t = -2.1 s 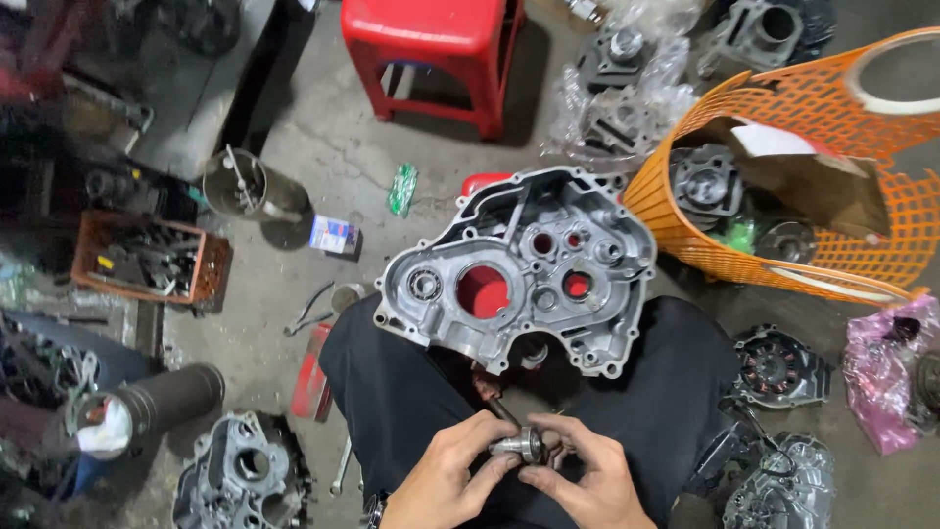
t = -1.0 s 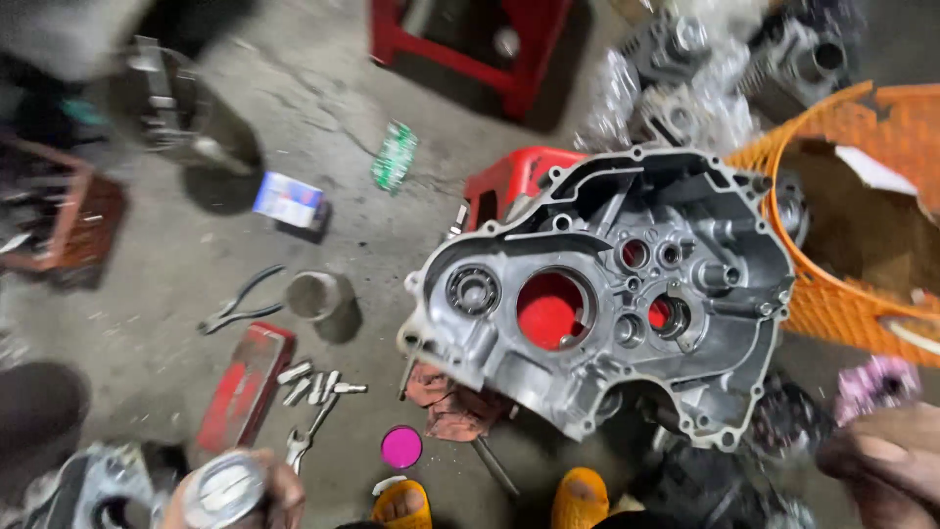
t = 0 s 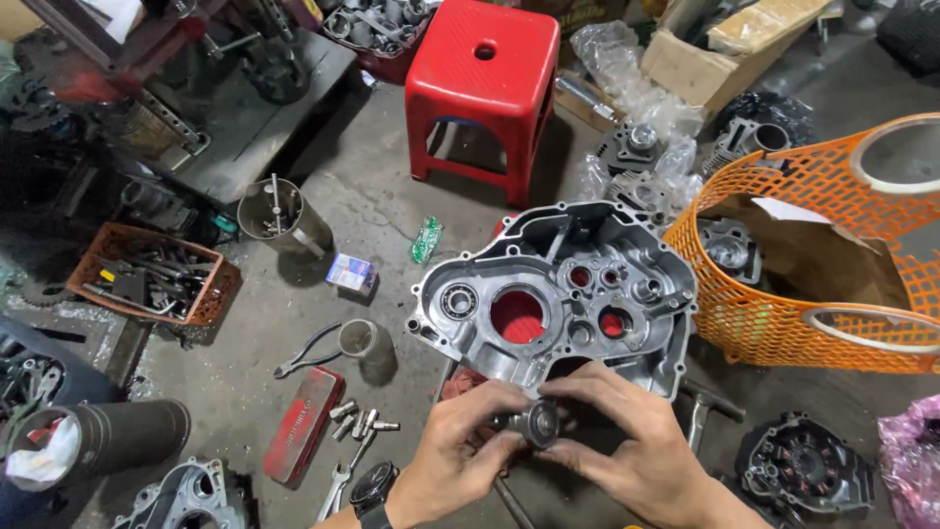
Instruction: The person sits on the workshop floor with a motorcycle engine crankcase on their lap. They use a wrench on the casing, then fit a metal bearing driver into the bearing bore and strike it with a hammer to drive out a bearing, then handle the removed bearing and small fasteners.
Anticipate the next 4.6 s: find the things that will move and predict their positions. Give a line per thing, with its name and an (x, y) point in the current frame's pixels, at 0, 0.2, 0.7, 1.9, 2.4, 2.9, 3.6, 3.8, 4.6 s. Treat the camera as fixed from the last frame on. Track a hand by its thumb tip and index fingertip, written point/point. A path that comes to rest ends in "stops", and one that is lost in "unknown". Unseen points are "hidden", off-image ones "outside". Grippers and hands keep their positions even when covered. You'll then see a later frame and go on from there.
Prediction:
steel bearing puller with bearing: (532, 422) (528, 427) (527, 440) (522, 443) (448, 419) (435, 434) (464, 432) (462, 433) (447, 461)
red shop rag: (463, 385) (463, 385) (463, 385) (463, 385) (463, 385) (483, 415) (485, 421) (483, 416) (465, 430)
left hand: (517, 432)/(525, 404) (517, 428)/(525, 413) (526, 438)/(525, 424) (526, 449)/(536, 431) (450, 437)/(458, 401) (437, 451)/(444, 419) (474, 454)/(468, 414) (470, 454)/(465, 410) (465, 471)/(462, 435)
right hand: (544, 458)/(547, 395) (528, 459)/(539, 404) (522, 476)/(530, 408) (558, 409)/(540, 420) (569, 495)/(549, 467) (536, 439)/(534, 429) (471, 443)/(468, 412) (469, 449)/(465, 416) (472, 461)/(458, 435)

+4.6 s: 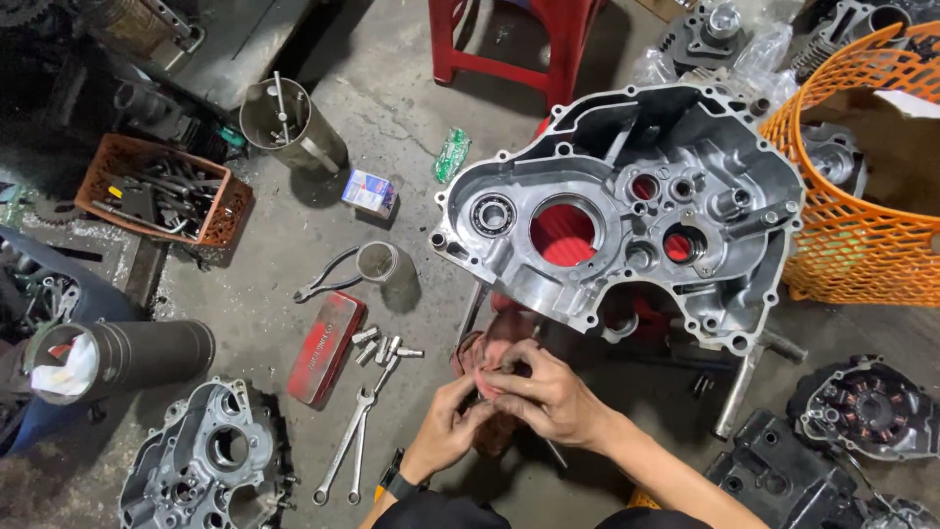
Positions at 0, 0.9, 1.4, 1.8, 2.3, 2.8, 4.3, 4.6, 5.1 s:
steel bearing puller with bearing: (474, 397) (479, 391) (469, 378) (450, 385) (486, 421) (491, 427) (490, 431) (491, 434) (493, 458)
red shop rag: (495, 367) (502, 356) (498, 360) (477, 417) (428, 387) stops
left hand: (493, 408)/(490, 371) (487, 402)/(488, 367) (478, 390)/(474, 359) (450, 388)/(449, 352) (487, 424)/(483, 397) (491, 428)/(493, 403) (492, 436)/(498, 409) (487, 437)/(491, 409) (471, 473)/(459, 447)
right hand: (503, 400)/(488, 373) (495, 408)/(492, 383) (503, 412)/(498, 400) (526, 454)/(505, 402) (504, 454)/(490, 374) (486, 463)/(498, 389) (491, 473)/(501, 395) (491, 476)/(500, 398) (540, 459)/(515, 394)

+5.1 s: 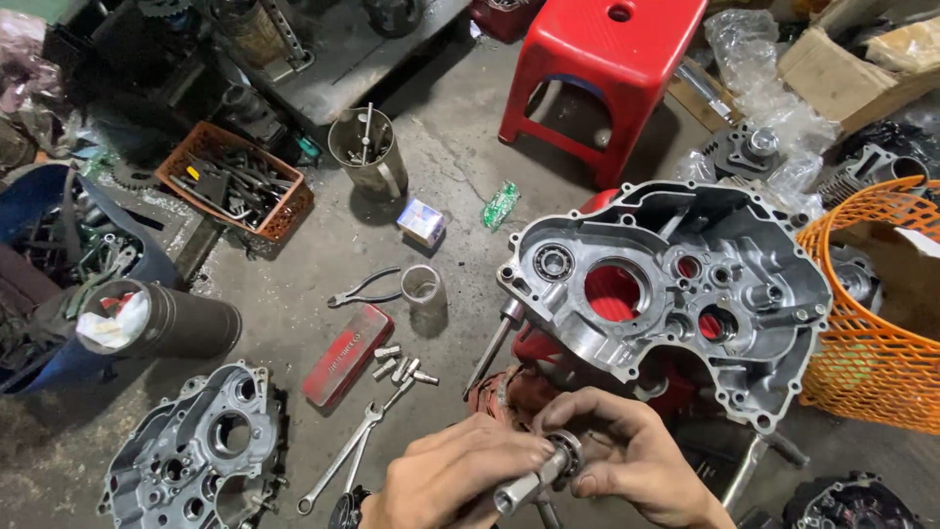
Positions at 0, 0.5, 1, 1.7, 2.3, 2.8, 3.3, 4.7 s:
steel bearing puller with bearing: (540, 473) (546, 471) (545, 466) (529, 415) (556, 423) (504, 369) (507, 410) (506, 431)
long combination wrench: (357, 444) (357, 444) (357, 444) (357, 444) (357, 444) (357, 444) (357, 444) (346, 413)
left hand: (528, 479)/(529, 449) (525, 479)/(539, 455) (535, 482)/(537, 446) (514, 428)/(514, 400) (525, 434)/(540, 409) (501, 389)/(530, 386) (500, 427)/(527, 401) (354, 417)/(349, 409)
right hand: (578, 486)/(555, 424) (593, 460)/(545, 429) (591, 459)/(548, 434) (552, 449)/(567, 392) (548, 454)/(565, 387) (560, 411)/(556, 369) (520, 445)/(508, 440) (517, 444)/(518, 437)

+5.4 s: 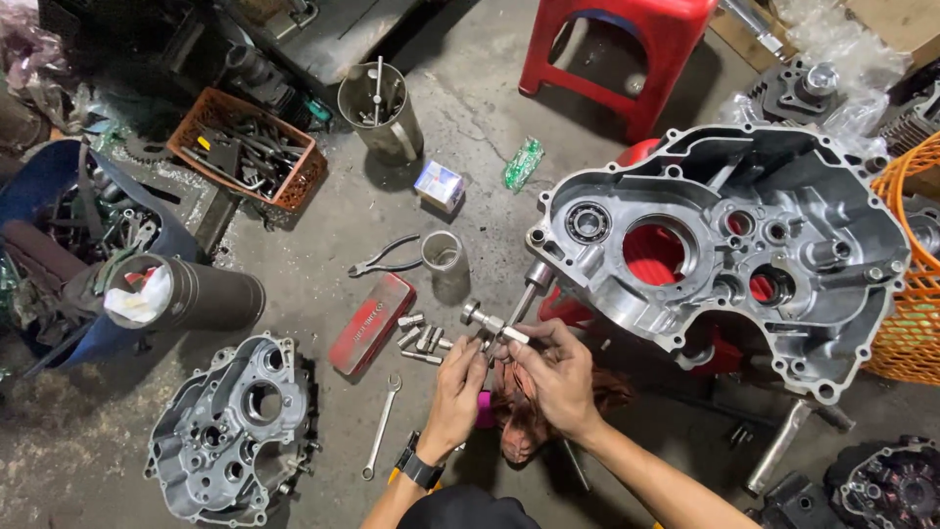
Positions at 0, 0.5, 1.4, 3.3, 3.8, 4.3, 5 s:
steel bearing puller with bearing: (495, 325) (487, 338) (480, 345) hidden (370, 292) (441, 298) (449, 346)
long combination wrench: (479, 353) (461, 358) (452, 417) hidden (387, 362) (434, 364) (363, 344)
combination wrench: (382, 426) (382, 426) (382, 426) hidden (506, 467) (547, 359) (528, 386)
left hand: (479, 361)/(478, 342) (485, 353)/(489, 341) (476, 342)/(487, 344) unknown
right hand: (517, 345)/(515, 335) (513, 356)/(508, 349) (507, 365)/(504, 358) (443, 408)/(443, 400) (523, 458)/(500, 432) (541, 382)/(534, 372) (519, 359)/(529, 386)

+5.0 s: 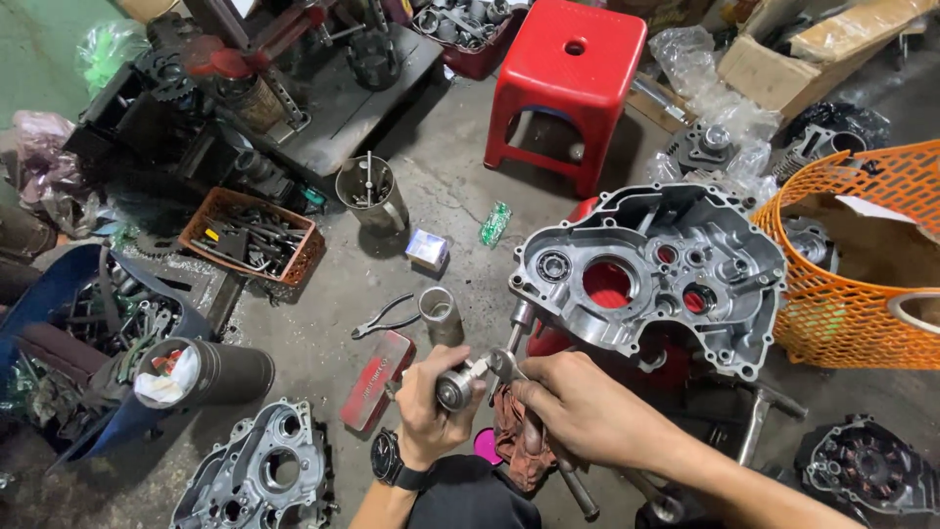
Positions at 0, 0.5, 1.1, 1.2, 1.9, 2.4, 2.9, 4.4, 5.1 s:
steel bearing puller with bearing: (463, 382) (456, 368) (424, 357) (418, 360) (442, 357) (438, 358) (429, 358) (426, 376) (405, 352)
long combination wrench: (397, 389) (386, 389) (376, 389) (370, 390) (433, 422) (428, 431) hidden hidden (433, 384)
combination wrench: (526, 400) (510, 381) (505, 428) (500, 429) (523, 349) (514, 357) (508, 348) (513, 407) (543, 407)
left hand: (480, 375)/(459, 348) (478, 364)/(460, 340) (441, 337)/(432, 341) (434, 339)/(427, 343) (430, 360)/(451, 333) (439, 353)/(452, 342) (428, 344)/(436, 346) (447, 362)/(434, 350) (411, 347)/(420, 338)
right hand: (516, 382)/(526, 402) (499, 375)/(506, 382) (462, 373)/(470, 389) (456, 373)/(464, 391) (475, 363)/(470, 357) (466, 370)/(467, 355) (472, 371)/(474, 341) (520, 426)/(495, 395) (527, 424)/(514, 409)

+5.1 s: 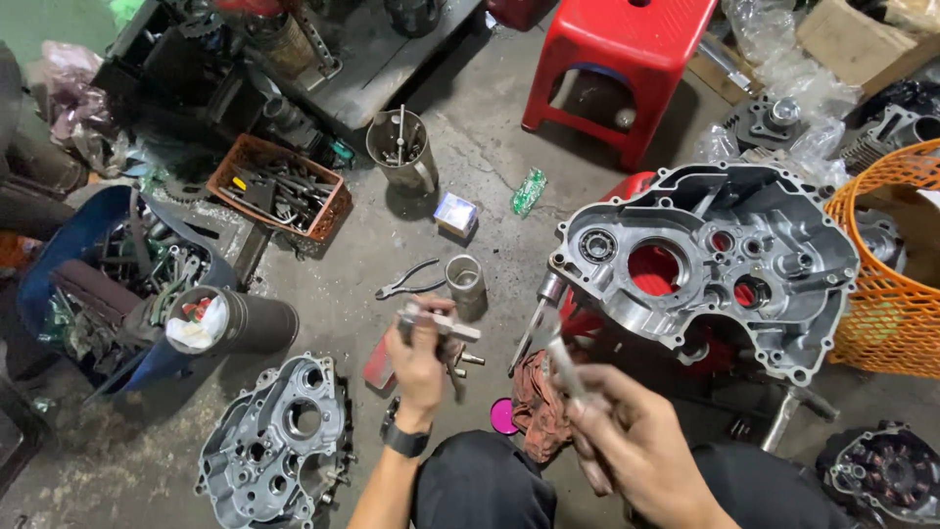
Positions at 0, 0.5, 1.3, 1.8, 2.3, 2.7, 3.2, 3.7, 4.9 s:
steel bearing puller with bearing: (438, 322) (451, 288) (478, 300) (492, 296) (485, 287) (451, 279) (506, 300) (598, 372) (632, 407)
long combination wrench: (464, 357) (479, 339) hidden hidden hidden (463, 383) (510, 393) (606, 467) (634, 439)
combination wrench: (576, 389) (530, 365) (633, 343) (572, 403) (545, 397) (617, 372) (745, 309) (838, 311) (751, 362)
left hand: (445, 317)/(453, 308) (411, 271)/(456, 272) (477, 310)/(476, 292) (476, 293)/(507, 290) (465, 288)/(490, 297) (433, 284)/(449, 265) (501, 311)/(505, 292) (594, 376)/(596, 362) (623, 399)/(629, 396)
right hand: (562, 406)/(547, 390) (501, 393)/(509, 375) (602, 323)/(596, 319) (539, 382)/(547, 370) (534, 401)/(538, 377) (606, 397)/(598, 379) (802, 270)/(763, 287) (855, 302)/(825, 299) (744, 321)/(742, 306)

